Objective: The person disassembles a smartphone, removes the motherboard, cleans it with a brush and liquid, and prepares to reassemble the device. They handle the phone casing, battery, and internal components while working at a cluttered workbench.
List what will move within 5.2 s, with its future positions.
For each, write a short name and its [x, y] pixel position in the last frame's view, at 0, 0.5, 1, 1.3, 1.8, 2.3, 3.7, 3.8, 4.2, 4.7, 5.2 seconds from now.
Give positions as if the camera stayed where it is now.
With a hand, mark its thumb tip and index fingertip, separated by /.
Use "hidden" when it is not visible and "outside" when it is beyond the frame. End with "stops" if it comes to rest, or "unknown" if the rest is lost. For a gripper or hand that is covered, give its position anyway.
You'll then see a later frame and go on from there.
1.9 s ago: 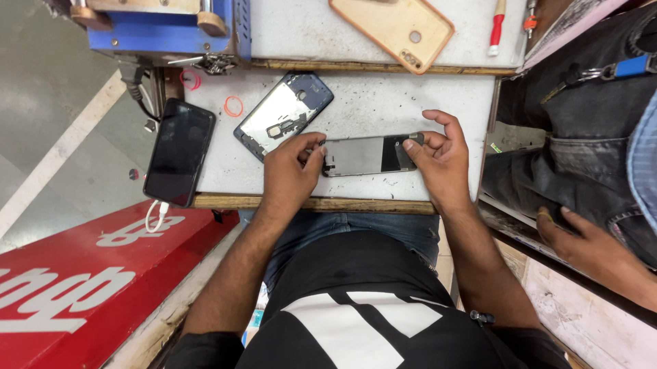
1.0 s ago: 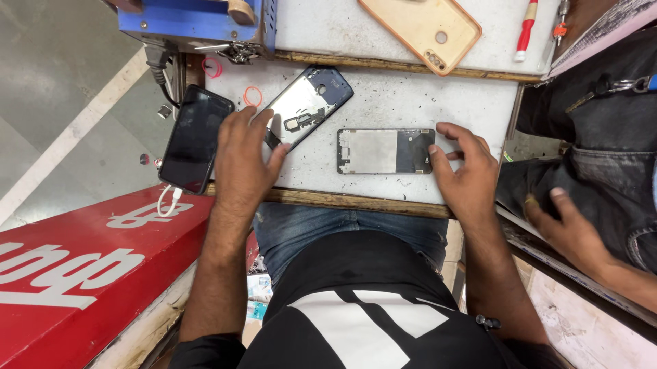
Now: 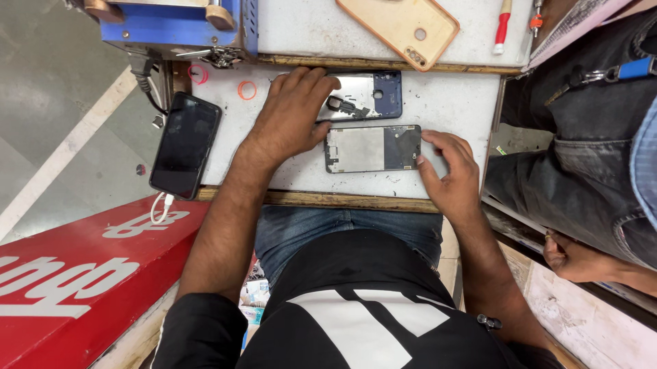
opened smartphone chassis with battery: [373, 149] [363, 152] [354, 165] [355, 173] [338, 169] [336, 167] [348, 164] [341, 160] [342, 160] [351, 165] [352, 166]
small metal razor blade: [193, 53] [193, 53] [193, 53] [190, 82] [286, 156] [301, 129] hidden hidden hidden hidden hidden
left hand: [326, 126]/[335, 82] [280, 156]/[275, 142] [196, 94]/[166, 72] [194, 95]/[186, 86] [289, 169]/[285, 151] [300, 140]/[296, 125] [332, 134]/[331, 136] [343, 142]/[338, 141] [352, 148]/[351, 149] [336, 136]/[336, 136] [341, 137]/[339, 137]
right hand: [418, 157]/[424, 134] [392, 183]/[402, 139] [385, 188]/[400, 146] [383, 197]/[395, 155] [358, 212]/[371, 172] [353, 211]/[367, 177] [357, 203]/[381, 176] [357, 204]/[382, 175] [358, 204]/[382, 177] [359, 203]/[384, 178] [360, 205]/[385, 182]

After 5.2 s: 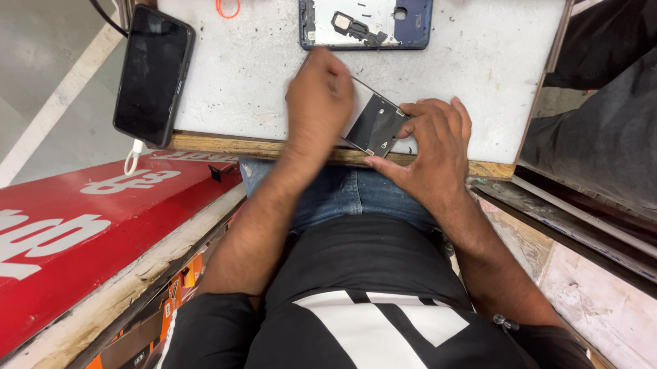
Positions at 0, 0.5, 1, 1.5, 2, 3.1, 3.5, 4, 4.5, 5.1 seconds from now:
opened smartphone chassis with battery: [359, 114] [350, 103] [348, 96] [340, 121] [349, 91] stops
green phone motherboard: hidden hidden hidden [382, 131] [387, 86] hidden hidden hidden [386, 88] [386, 87]
left hand: [347, 70]/[344, 70] [367, 92]/[361, 77] [306, 95]/[305, 100] [292, 117]/[294, 122] [283, 103]/[284, 108] [311, 85]/[317, 66] [307, 84]/[316, 67] [307, 84]/[315, 69] [305, 85]/[311, 64] [327, 125]/[299, 66]
right hand: [368, 164]/[403, 134] [371, 164]/[403, 125] [385, 133]/[401, 93] [418, 128]/[402, 106] [391, 128]/[396, 87] [387, 89]/[378, 72] [388, 87]/[385, 76] [392, 91]/[389, 81] [422, 62]/[416, 51] [381, 132]/[413, 53]

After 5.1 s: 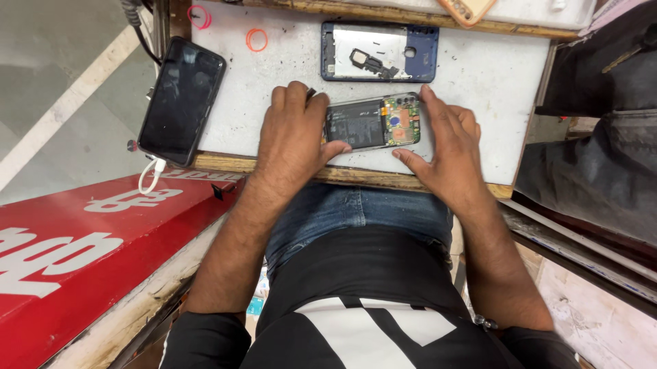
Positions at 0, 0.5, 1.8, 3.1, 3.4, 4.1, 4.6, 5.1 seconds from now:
opened smartphone chassis with battery: [365, 123] [383, 146] [343, 110] [343, 115] [356, 131] [369, 112] [337, 98] [317, 96]
green phone motherboard: [402, 119] hidden [379, 87] [375, 95] [386, 94] [412, 92] [404, 110] [397, 86]
left hand: [346, 153]/[322, 99] [353, 163]/[347, 153] [330, 140]/[311, 138] [329, 139]/[311, 135] [339, 167]/[333, 160] [350, 145]/[345, 141] [322, 121]/[306, 126] [305, 127]/[289, 133]
right hand: [395, 160]/[427, 90] [400, 155]/[442, 100] [380, 117]/[410, 71] [379, 113]/[386, 70] [371, 118]/[394, 73] [387, 103]/[423, 61] [413, 85]/[418, 79] [397, 61]/[408, 55]

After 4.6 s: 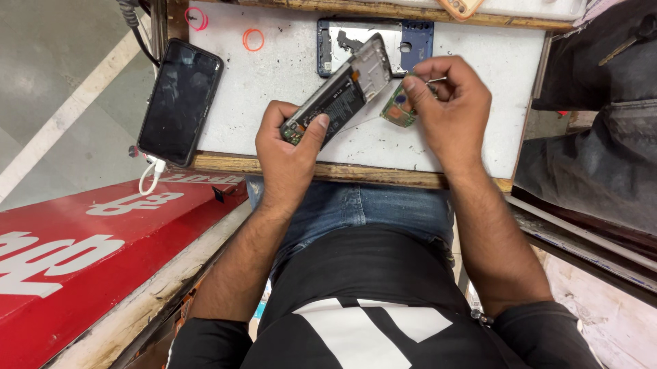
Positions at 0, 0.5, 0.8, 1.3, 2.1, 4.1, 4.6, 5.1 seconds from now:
opened smartphone chassis with battery: [337, 94] [318, 92] [335, 111] [346, 135] [385, 104] stops
green phone motherboard: [403, 105] [397, 80] [403, 97] [397, 119] [404, 47] [397, 36] stops
left hand: [322, 117]/[306, 122] [306, 122]/[289, 129] [314, 117]/[305, 120] [357, 149]/[348, 129] [251, 112]/[266, 87] [322, 123]/[323, 114] [324, 114]/[324, 106] [314, 120]/[315, 108]
right hand: [411, 79]/[417, 73] [395, 55]/[406, 49] [405, 88]/[409, 58] [399, 112]/[403, 81] [417, 37]/[422, 15] unknown

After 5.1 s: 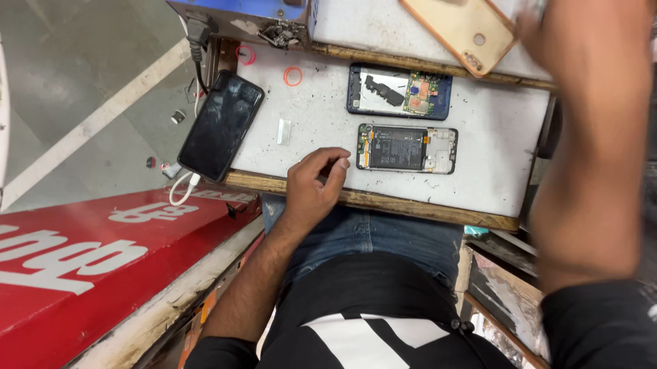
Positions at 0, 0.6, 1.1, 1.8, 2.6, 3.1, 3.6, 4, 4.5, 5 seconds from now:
white and red glue tube: hidden [364, 228] [311, 166] [307, 135] stops
small white glue cap: hidden [414, 229] [442, 198] [483, 152] stops
left hand: [346, 163]/[348, 152] [354, 238]/[346, 204] [308, 175]/[308, 158] [375, 184]/[376, 166] [366, 181]/[370, 163] [361, 179]/[368, 159] [361, 180]/[366, 165] [364, 182]/[367, 169] [372, 180]/[368, 172] [375, 177]/[365, 171]

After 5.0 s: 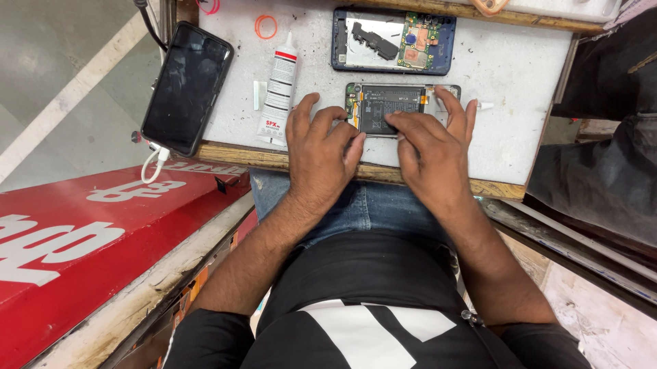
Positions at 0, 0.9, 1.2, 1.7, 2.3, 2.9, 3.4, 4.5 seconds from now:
white and red glue tube: [279, 92] [279, 92] [279, 92] [302, 115] [357, 177] [342, 182] [357, 189] [379, 167]
left hand: [363, 140]/[352, 132] [412, 142]/[399, 81] [373, 118]/[337, 70] [283, 132]/[281, 109] [327, 186]/[322, 154] [323, 197]/[326, 177] [339, 204]/[342, 184] [368, 179]/[365, 163]
right hand: [403, 136]/[390, 118] [481, 144]/[486, 108] [476, 146]/[463, 129] [432, 159]/[418, 153] [425, 169]/[420, 164] [455, 176]/[453, 177] [423, 180]/[427, 175] [429, 166]/[424, 145]

